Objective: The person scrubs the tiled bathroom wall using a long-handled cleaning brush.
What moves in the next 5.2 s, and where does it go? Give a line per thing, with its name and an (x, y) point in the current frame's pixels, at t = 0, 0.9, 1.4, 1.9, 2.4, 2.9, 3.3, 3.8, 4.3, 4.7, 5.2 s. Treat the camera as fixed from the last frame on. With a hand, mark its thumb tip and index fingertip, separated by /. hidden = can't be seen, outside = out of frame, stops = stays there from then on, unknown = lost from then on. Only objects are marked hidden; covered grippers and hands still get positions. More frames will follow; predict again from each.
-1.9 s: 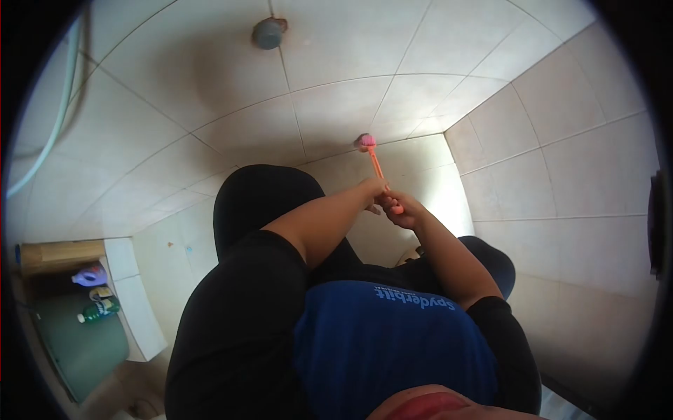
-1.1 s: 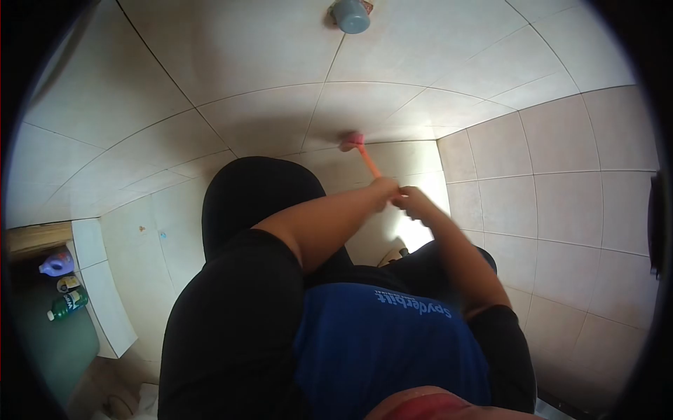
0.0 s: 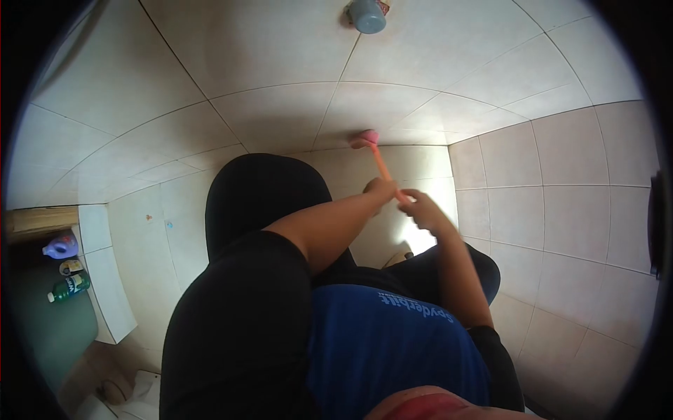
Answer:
orange long-handled brush with pink bristles: (383, 167) (386, 163) (372, 162) (357, 162) (362, 161) (383, 154) (386, 161) (429, 156) (448, 165) (431, 158) (435, 162)
left hand: (394, 185)/(388, 193) (400, 179)/(402, 189) (387, 172)/(388, 183) (375, 171)/(373, 175) (384, 175)/(386, 180) (402, 165)/(406, 177) (390, 160)/(396, 173) (438, 157)/(444, 164) (453, 160)/(452, 177) (426, 156)/(430, 170) (430, 156)/(431, 172)
right hand: (400, 207)/(404, 193) (412, 198)/(411, 190) (401, 204)/(399, 195) (385, 196)/(384, 191) (392, 200)/(387, 191) (426, 197)/(426, 191) (429, 185)/(432, 185) (515, 281)/(496, 276) (532, 254)/(506, 257) (514, 209)/(498, 224) (487, 204)/(476, 221)

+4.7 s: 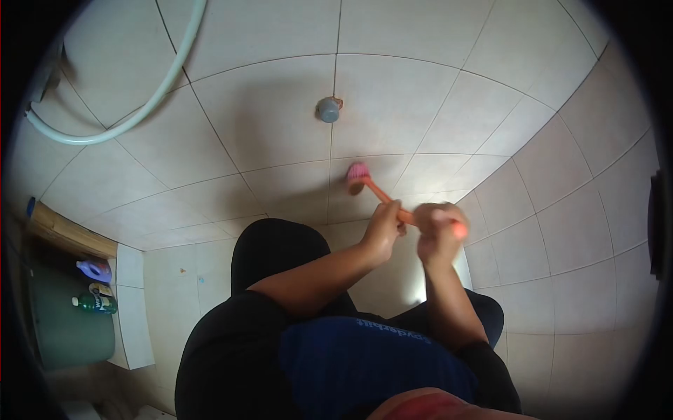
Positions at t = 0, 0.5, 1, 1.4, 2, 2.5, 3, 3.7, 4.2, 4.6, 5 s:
orange long-handled brush with pink bristles: (384, 197) (388, 201) (390, 201) (413, 207) (440, 202) (441, 204) (455, 201) (472, 188) (459, 189) (457, 197) (478, 186)
left hand: (393, 203)/(397, 213) (395, 202)/(399, 215) (398, 217)/(399, 221) (415, 218)/(411, 217) (439, 215)/(435, 219) (438, 210)/(440, 219) (456, 209)/(455, 216) (466, 197)/(465, 208) (455, 199)/(455, 206) (462, 202)/(461, 206) (468, 197)/(470, 202)
right hand: (439, 211)/(436, 229) (418, 214)/(417, 231) (388, 221)/(395, 231) (390, 214)/(396, 222) (429, 215)/(436, 224) (456, 213)/(458, 221) (465, 211)/(467, 219) (498, 202)/(494, 214) (467, 200)/(470, 210) (445, 205)/(450, 212) (471, 198)/(477, 206)

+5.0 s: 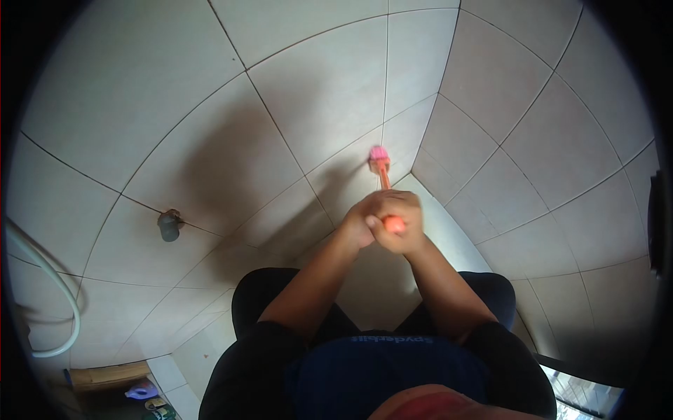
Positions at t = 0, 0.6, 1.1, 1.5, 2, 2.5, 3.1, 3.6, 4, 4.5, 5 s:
orange long-handled brush with pink bristles: (385, 182) (376, 195) (383, 213) (347, 214) (369, 157) (356, 167) (317, 172) (313, 203) (317, 237) (303, 244) (260, 233)
left hand: (385, 197)/(392, 198) (384, 218)/(389, 211) (382, 228)/(390, 226) (370, 231)/(376, 227) (391, 221)/(392, 214) (385, 228)/(385, 219) (365, 223)/(371, 228) (356, 244)/(364, 246) (359, 262)/(366, 265) (353, 271)/(359, 276) (327, 274)/(335, 280)
right hand: (371, 217)/(385, 223) (350, 249)/(367, 238) (375, 239)/(366, 242) (365, 270)/(363, 274) (375, 226)/(372, 219) (371, 238)/(371, 223) (348, 254)/(350, 237) (343, 272)/(343, 256) (348, 285)/(354, 267) (341, 293)/(347, 276) (318, 297)/(313, 286)

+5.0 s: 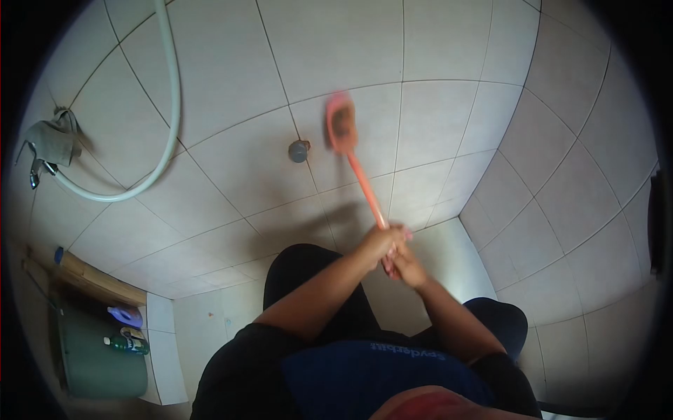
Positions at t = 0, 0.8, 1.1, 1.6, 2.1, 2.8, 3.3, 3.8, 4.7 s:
orange long-handled brush with pink bristles: (365, 187) (359, 183) (368, 198) (349, 180) (362, 184) (286, 187) (398, 168) (355, 232) (363, 217)
left hand: (404, 230)/(406, 240) (409, 225)/(415, 230) (411, 237)/(416, 241) (399, 213)/(406, 216) (412, 216)/(417, 221) (346, 196)/(353, 197) (420, 220)/(427, 221) (397, 261)/(398, 264) (402, 249)/(406, 251)
right hand: (388, 251)/(383, 245) (392, 250)/(394, 238) (398, 258)/(400, 246) (393, 242)/(397, 232) (405, 241)/(409, 230) (357, 222)/(359, 214) (407, 237)/(408, 232) (381, 273)/(377, 271) (385, 263)/(382, 255)

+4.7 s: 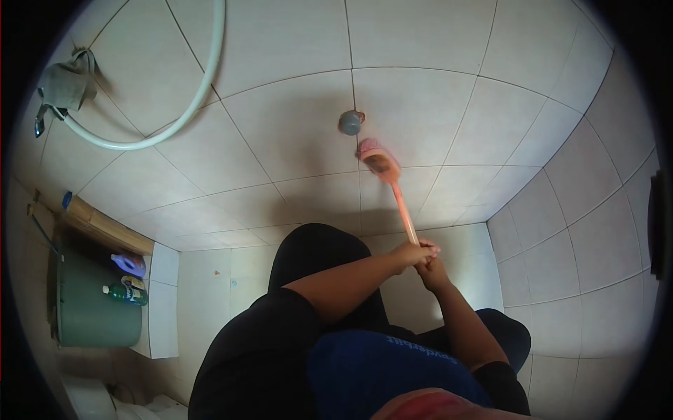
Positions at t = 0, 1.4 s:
orange long-handled brush with pink bristles: (402, 206) (418, 210)
right hand: (415, 259)/(413, 251) (429, 255)/(430, 250)

